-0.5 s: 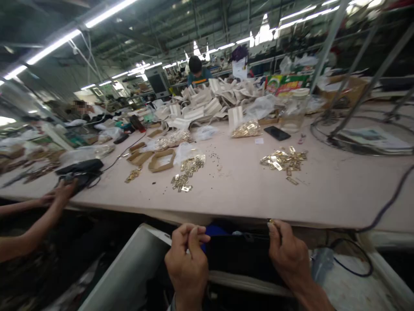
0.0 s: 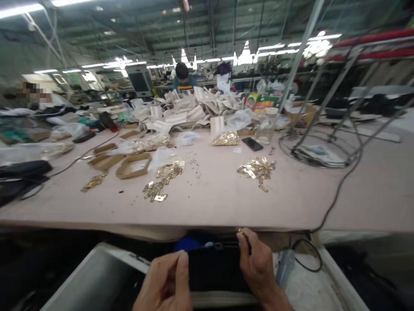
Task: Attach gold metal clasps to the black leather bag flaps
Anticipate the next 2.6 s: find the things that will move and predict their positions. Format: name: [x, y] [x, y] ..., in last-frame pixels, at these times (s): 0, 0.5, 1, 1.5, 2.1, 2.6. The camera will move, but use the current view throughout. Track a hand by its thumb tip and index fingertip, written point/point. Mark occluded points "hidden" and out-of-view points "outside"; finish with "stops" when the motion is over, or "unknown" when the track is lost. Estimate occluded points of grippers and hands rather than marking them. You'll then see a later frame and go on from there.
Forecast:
black leather bag: [215, 275] [230, 256] [227, 278] [225, 306] outside [190, 301]
gold metal clasp: [240, 231] [245, 235] [256, 229] [220, 263] [213, 272] [209, 266]
right hand: [242, 237]/[241, 230] [247, 245]/[242, 239] [263, 232]/[255, 226] [228, 256]/[222, 256] [214, 257]/[211, 267] [210, 263]/[214, 273]

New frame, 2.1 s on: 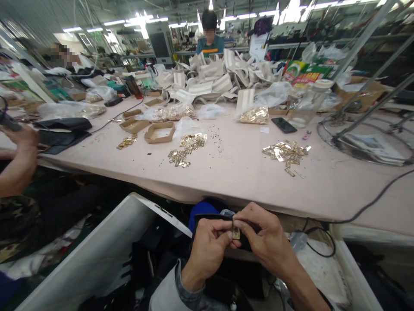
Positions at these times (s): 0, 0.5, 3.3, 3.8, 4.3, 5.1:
black leather bag: [236, 263] [213, 246] hidden [236, 257] [233, 262] [233, 268]
gold metal clasp: [236, 230] [231, 225] hidden [234, 233] [234, 234] [231, 241]

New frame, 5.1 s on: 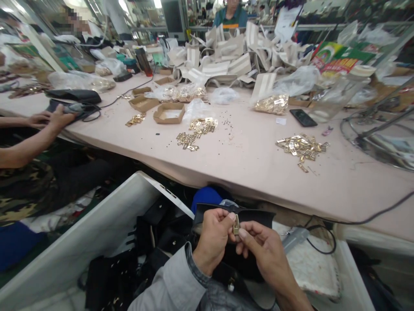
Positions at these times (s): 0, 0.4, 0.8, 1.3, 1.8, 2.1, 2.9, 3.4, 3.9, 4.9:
black leather bag: [236, 251] [233, 247] [233, 248] [233, 249] [231, 259] [243, 245] [242, 233] [244, 234] [243, 233] [243, 238]
gold metal clasp: [236, 225] [235, 223] [236, 222] [235, 225] [228, 223] [233, 205] [232, 194] [233, 195] [234, 199] [235, 203]
left hand: [239, 213]/[236, 222] [234, 215]/[233, 222] [236, 211]/[234, 220] [236, 212]/[233, 221] [236, 217]/[229, 227] [233, 209]/[234, 200] [233, 196]/[234, 199] [232, 195]/[234, 197] [234, 197]/[235, 200] [235, 200]/[239, 209]
right hand: [239, 229]/[236, 237] [237, 228]/[235, 239] [235, 232]/[234, 222] [241, 235]/[231, 224] [243, 233]/[225, 228] [237, 200]/[234, 205] [235, 192]/[229, 190] [236, 192]/[232, 189] [238, 197]/[237, 198] [239, 200]/[237, 195]

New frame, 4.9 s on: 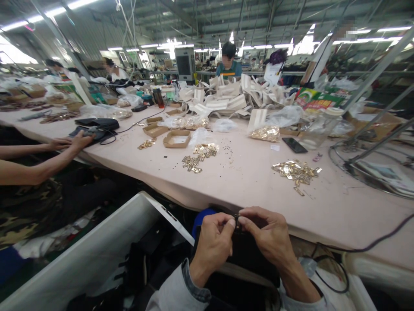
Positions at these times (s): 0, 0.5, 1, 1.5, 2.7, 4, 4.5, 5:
black leather bag: [245, 257] [248, 260] [248, 263] [247, 261] [244, 267] [244, 266] [248, 267] [244, 256]
left hand: [236, 219]/[240, 229] [238, 219]/[240, 227] [237, 220]/[238, 228] [239, 222]/[238, 222] [235, 229]/[237, 223] [234, 223]/[240, 224] [243, 227]/[244, 228] [245, 230]/[243, 243]
right hand: [240, 218]/[238, 215] [241, 220]/[239, 219] [239, 221]/[239, 221] [240, 214]/[238, 214] [240, 231]/[232, 216] [238, 217]/[235, 217] [239, 217]/[239, 226] [239, 221]/[239, 228]

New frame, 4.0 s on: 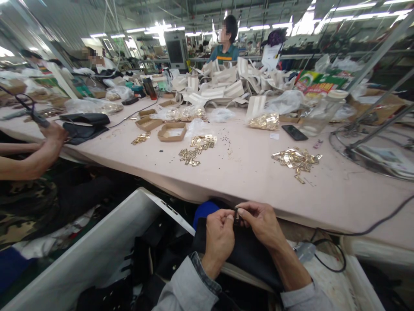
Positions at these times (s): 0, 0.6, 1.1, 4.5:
black leather bag: [246, 257] [250, 258] [246, 248] hidden
grey electric screwdriver: [304, 252] [304, 252] [304, 252] [381, 208]
left hand: [235, 215]/[241, 216] [244, 219]/[245, 219] [246, 222]/[244, 234] unknown
right hand: [238, 209]/[235, 209] [239, 209]/[240, 218] [240, 213]/[239, 220] [395, 188]/[392, 195]

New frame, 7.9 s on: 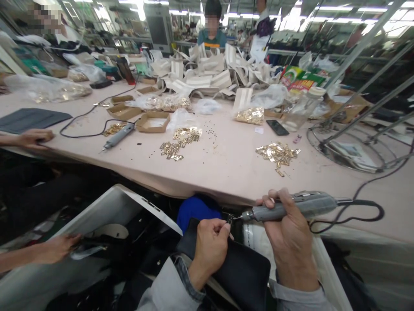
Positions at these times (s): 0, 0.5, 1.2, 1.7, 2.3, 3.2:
black leather bag: [234, 270] [236, 270] [230, 254] [229, 252] [228, 254] [209, 237]
gold metal clasp: [230, 221] [229, 222] [225, 217] [224, 218] [224, 215] [207, 218]
grey electric screwdriver: [292, 208] [289, 207] [310, 184] [311, 182] [307, 186] [307, 186]
left hand: [230, 224]/[235, 239] [230, 224]/[235, 239] [227, 220]/[228, 236] [225, 220]/[226, 235] [226, 218]/[227, 229] [210, 219]/[211, 228]
right hand: [282, 190]/[282, 196] [278, 190]/[279, 196] [312, 171]/[319, 176] [305, 174]/[315, 179] [268, 199]/[266, 195] [204, 208]/[206, 215]

